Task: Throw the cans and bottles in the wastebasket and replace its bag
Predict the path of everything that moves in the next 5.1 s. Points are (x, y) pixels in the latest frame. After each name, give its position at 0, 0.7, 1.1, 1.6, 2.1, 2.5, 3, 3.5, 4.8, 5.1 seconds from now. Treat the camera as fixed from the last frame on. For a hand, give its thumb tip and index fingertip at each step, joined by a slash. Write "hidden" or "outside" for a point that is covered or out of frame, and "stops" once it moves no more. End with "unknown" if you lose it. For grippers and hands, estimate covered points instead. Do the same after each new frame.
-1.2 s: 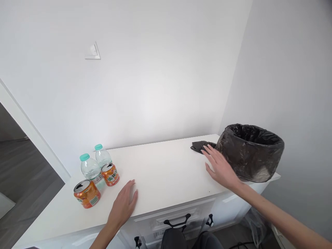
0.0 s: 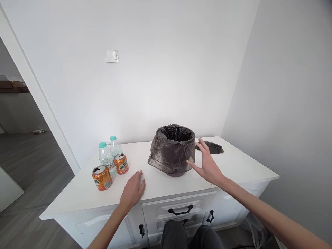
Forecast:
clear bottle with teal cap: (116, 149) (116, 149) (117, 147) (153, 112) (171, 133) (172, 137) (172, 140) (172, 140) hidden hidden
clear bottle with teal cap: (106, 158) (106, 158) (106, 158) (106, 158) (106, 158) (106, 158) (106, 158) (106, 158) (184, 132) hidden
left hand: (144, 180)/(144, 173) (122, 142)/(119, 135) (121, 138)/(117, 137) (151, 106)/(148, 99) (176, 127)/(175, 124) (177, 134)/(175, 130) (175, 134)/(174, 134) (144, 127)/(142, 125) (189, 131)/(189, 129) (171, 127)/(171, 123)
right hand: (191, 161)/(195, 143) (202, 167)/(199, 167) (203, 166)/(199, 166) (202, 169)/(199, 169) (201, 169)/(198, 169) (201, 169)/(199, 169) (201, 170)/(199, 170) (202, 169)/(199, 169) (202, 167)/(200, 167) (203, 167)/(200, 167)

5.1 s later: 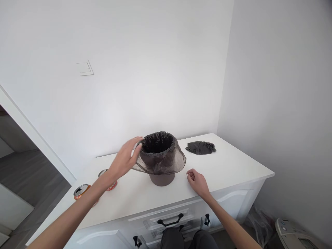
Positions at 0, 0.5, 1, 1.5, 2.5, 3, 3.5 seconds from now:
orange soda can: (82, 192) (82, 192) (82, 205) (82, 213) (156, 148) stops
left hand: (140, 146)/(144, 139) (92, 182)/(88, 176) (93, 196)/(86, 196) (91, 201)/(83, 203) (150, 143)/(148, 136) (113, 172)/(107, 171) (111, 177)/(106, 177)

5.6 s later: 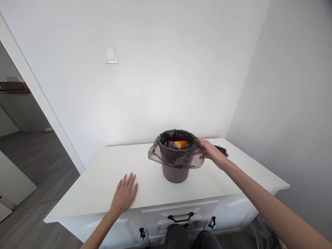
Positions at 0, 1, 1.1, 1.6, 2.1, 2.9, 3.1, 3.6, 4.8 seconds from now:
black bin liner: (176, 153) (177, 154) (176, 152) (175, 142) (173, 153) (177, 143) (178, 150) stops
left hand: (137, 185)/(136, 175) (151, 138)/(155, 144) (153, 132)/(151, 135) (125, 138)/(116, 137) (116, 172)/(119, 168) (142, 119)/(147, 124) (154, 117)/(157, 126) (179, 127)/(174, 120) (174, 123)/(170, 133)
right hand: (198, 141)/(197, 143) (200, 145)/(202, 144) (202, 141)/(203, 133) (228, 140)/(230, 136) (230, 180)/(224, 173) (207, 114)/(204, 124) (196, 114)/(191, 123) (174, 138)/(174, 130) (186, 125)/(182, 134)

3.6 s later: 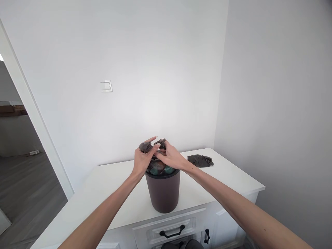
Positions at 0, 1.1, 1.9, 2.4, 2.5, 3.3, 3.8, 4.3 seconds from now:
black bin liner: (159, 160) (159, 163) (162, 161) (168, 164) (168, 166) (165, 166) (164, 166) (163, 168)
left hand: (159, 145)/(157, 139) (155, 142)/(153, 150) (168, 164)/(150, 142) (166, 163)/(169, 160) (166, 161)/(169, 165) (164, 154)/(168, 164) (163, 143)/(166, 148) (154, 148)/(154, 155)
right hand: (156, 154)/(156, 147) (165, 143)/(164, 150) (163, 142)/(156, 157) (166, 153)/(169, 159) (170, 159)/(170, 161) (170, 152)/(168, 151) (168, 156)/(164, 149) (181, 170)/(179, 167)

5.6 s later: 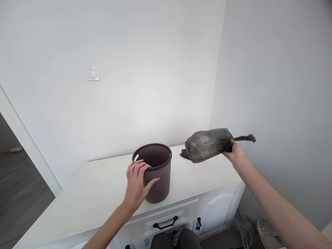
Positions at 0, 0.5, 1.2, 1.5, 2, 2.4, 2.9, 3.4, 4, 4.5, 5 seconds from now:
brown wastebasket: (154, 174) (154, 166) (154, 164) (153, 165) stops
black bin liner: (209, 145) (208, 162) (208, 166) stops
left hand: (155, 176)/(151, 168) (157, 167)/(153, 159) (158, 164)/(154, 157) (155, 166)/(153, 156) (140, 203)/(133, 186) (134, 210)/(129, 197) (130, 205)/(126, 191) (109, 187)/(103, 183) (110, 187)/(107, 185) (113, 189)/(111, 186) (120, 187)/(121, 187)
right hand: (228, 142)/(226, 139) (224, 161)/(221, 158) (219, 178)/(230, 171) (204, 180)/(215, 174) (187, 197)/(186, 184) (180, 184)/(178, 176) (180, 184)/(176, 176) (179, 182)/(174, 173) (174, 173)/(175, 166) (176, 160)/(182, 157) (175, 165)/(178, 162)

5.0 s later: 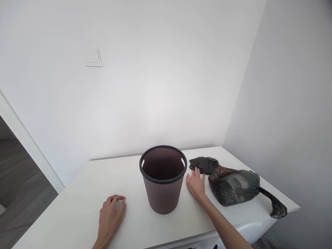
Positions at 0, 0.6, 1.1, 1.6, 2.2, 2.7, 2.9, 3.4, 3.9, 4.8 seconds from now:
spare black trash bag: (204, 165) (198, 224) (212, 238) (209, 234) outside outside outside outside outside (183, 173)
left hand: (124, 202)/(125, 200) (147, 237)/(149, 231) outside/(192, 233) (171, 235)/(184, 221) unknown
right hand: (190, 175)/(193, 171) (210, 239)/(205, 234) outside/(238, 220) outside/(255, 248) outside unknown

